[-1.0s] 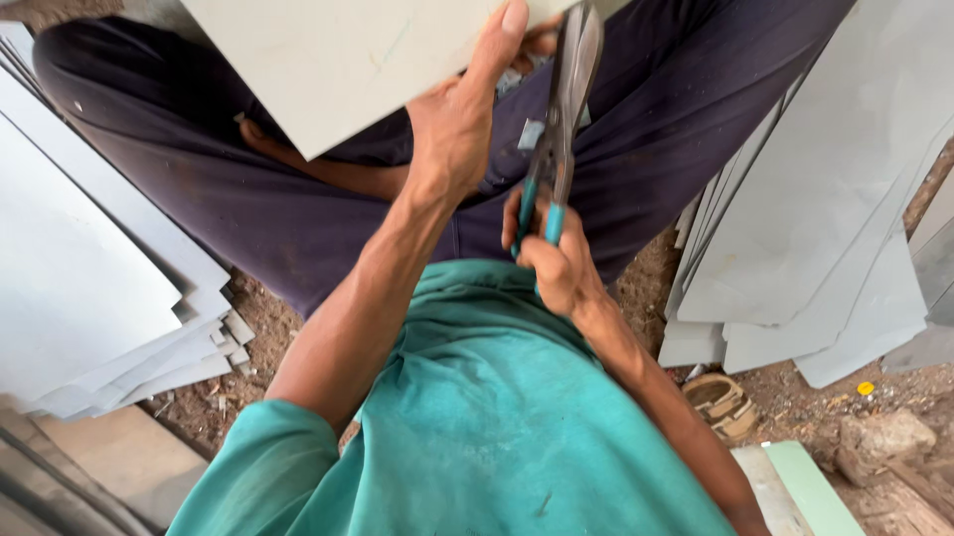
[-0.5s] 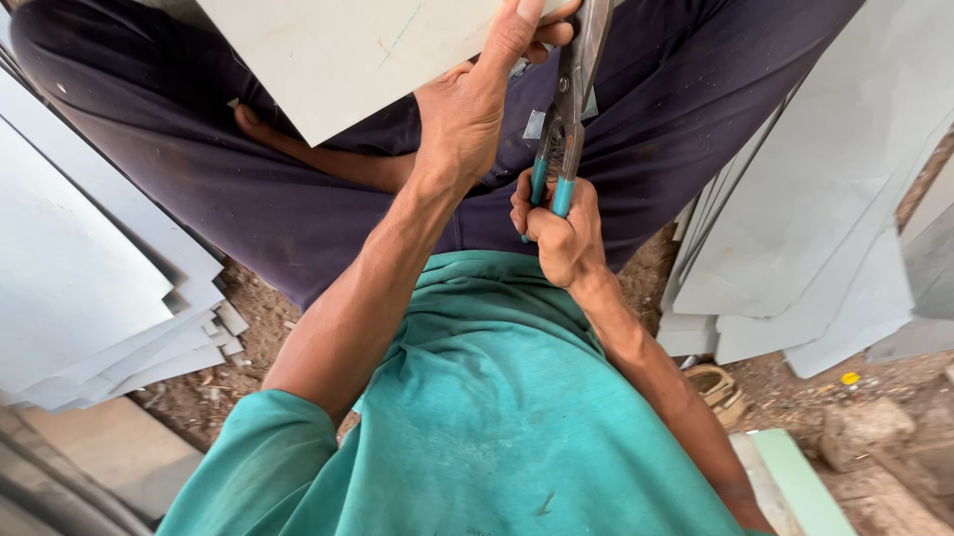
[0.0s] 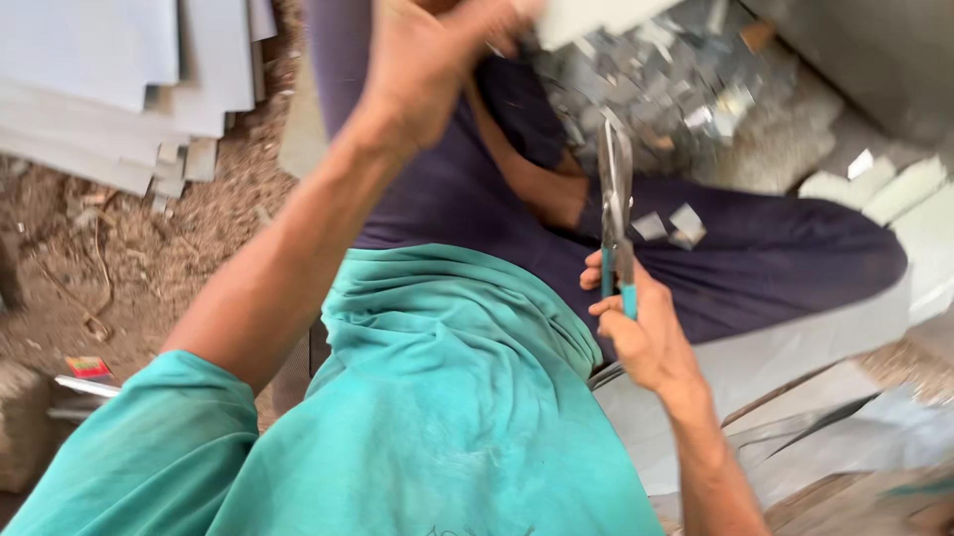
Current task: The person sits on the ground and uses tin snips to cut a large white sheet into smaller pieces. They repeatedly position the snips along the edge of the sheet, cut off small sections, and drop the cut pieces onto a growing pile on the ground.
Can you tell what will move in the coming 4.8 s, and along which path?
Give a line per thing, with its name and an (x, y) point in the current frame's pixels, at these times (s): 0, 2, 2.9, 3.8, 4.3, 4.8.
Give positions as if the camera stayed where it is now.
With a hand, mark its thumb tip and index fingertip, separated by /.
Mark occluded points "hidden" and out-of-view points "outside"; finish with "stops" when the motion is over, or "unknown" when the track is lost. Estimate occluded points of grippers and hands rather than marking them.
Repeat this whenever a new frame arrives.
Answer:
tin snips with teal handles: (617, 216) (587, 230) (600, 158) (650, 222) (638, 199) (640, 187)
large white metal sheet: hidden hidden outside (764, 39) (753, 61) (757, 71)
right hand: (608, 307)/(588, 261) (583, 311)/(579, 304) (616, 253)/(593, 214) (638, 302)/(632, 300) (631, 286)/(612, 253) (639, 261)/(630, 253)

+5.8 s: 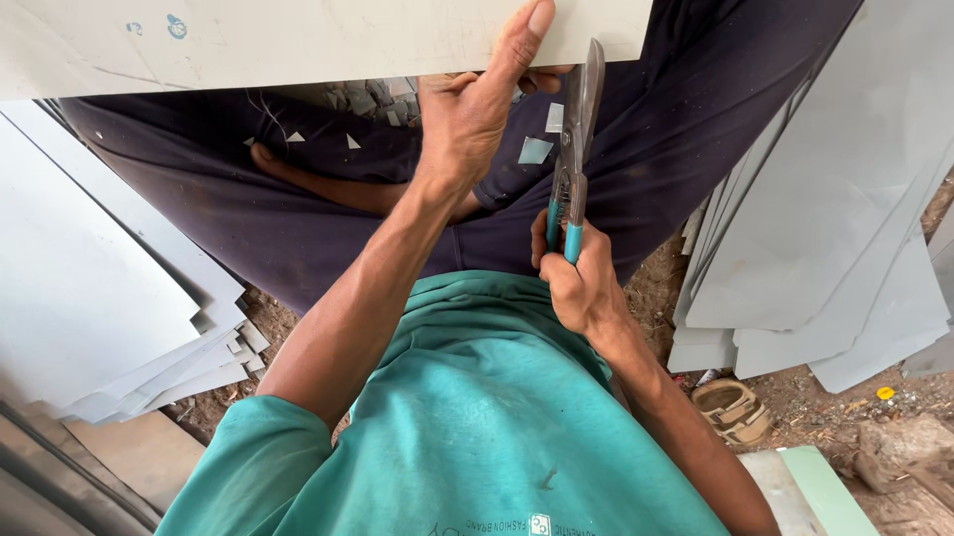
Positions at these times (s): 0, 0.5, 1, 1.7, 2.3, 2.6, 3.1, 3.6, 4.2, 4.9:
tin snips with teal handles: (574, 156) (526, 222) (420, 164) (449, 180) (548, 180) (613, 167) (577, 170) (598, 182) (567, 190) (528, 182)
large white metal sheet: (313, 39) (180, 156) outside outside (185, 93) (442, 28) (447, 0) outside outside outside
left hand: (527, 45)/(536, 15) (327, 45)/(338, 48) (274, 132)/(195, 47) (313, 137)/(261, 64) (314, 135)/(322, 95) (478, 42)/(484, 42) (587, 73)/(588, 62) (563, 53)/(549, 49) outside outside
right hand: (550, 262)/(537, 246) (553, 297)/(523, 264) (470, 263)/(438, 209) (501, 251)/(502, 246) (556, 281)/(542, 275) (562, 270)/(548, 249) (533, 276)/(517, 234) (626, 261)/(628, 255) (584, 268)/(578, 257) (552, 263)/(554, 251)

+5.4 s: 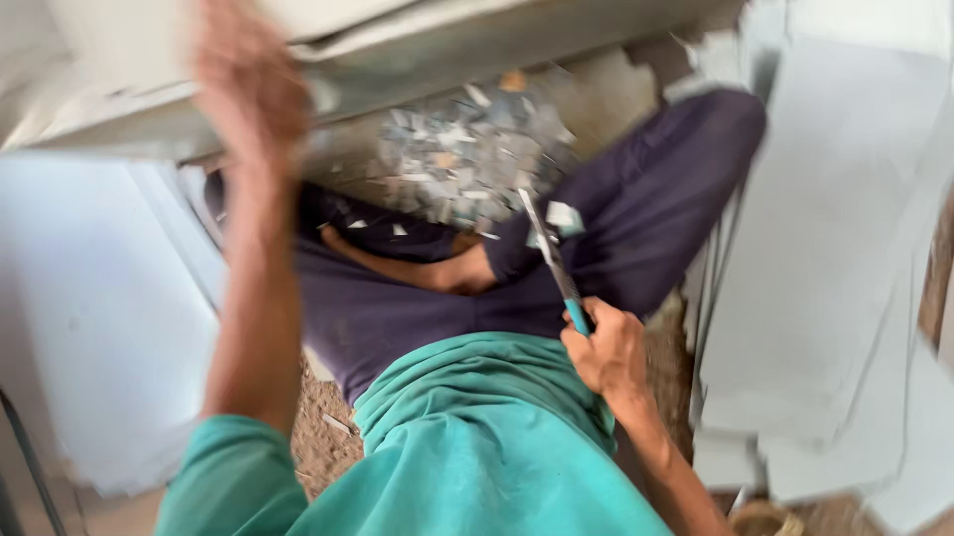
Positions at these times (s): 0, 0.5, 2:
tin snips with teal handles: (553, 261) (513, 256) (525, 245)
large white metal sheet: (157, 42) (157, 42) (381, 136)
left hand: (280, 13)/(278, 0) (155, 172)/(186, 177) (396, 165)/(431, 186)
right hand: (575, 325)/(577, 314) (533, 332)/(520, 330) (550, 314)/(543, 315)

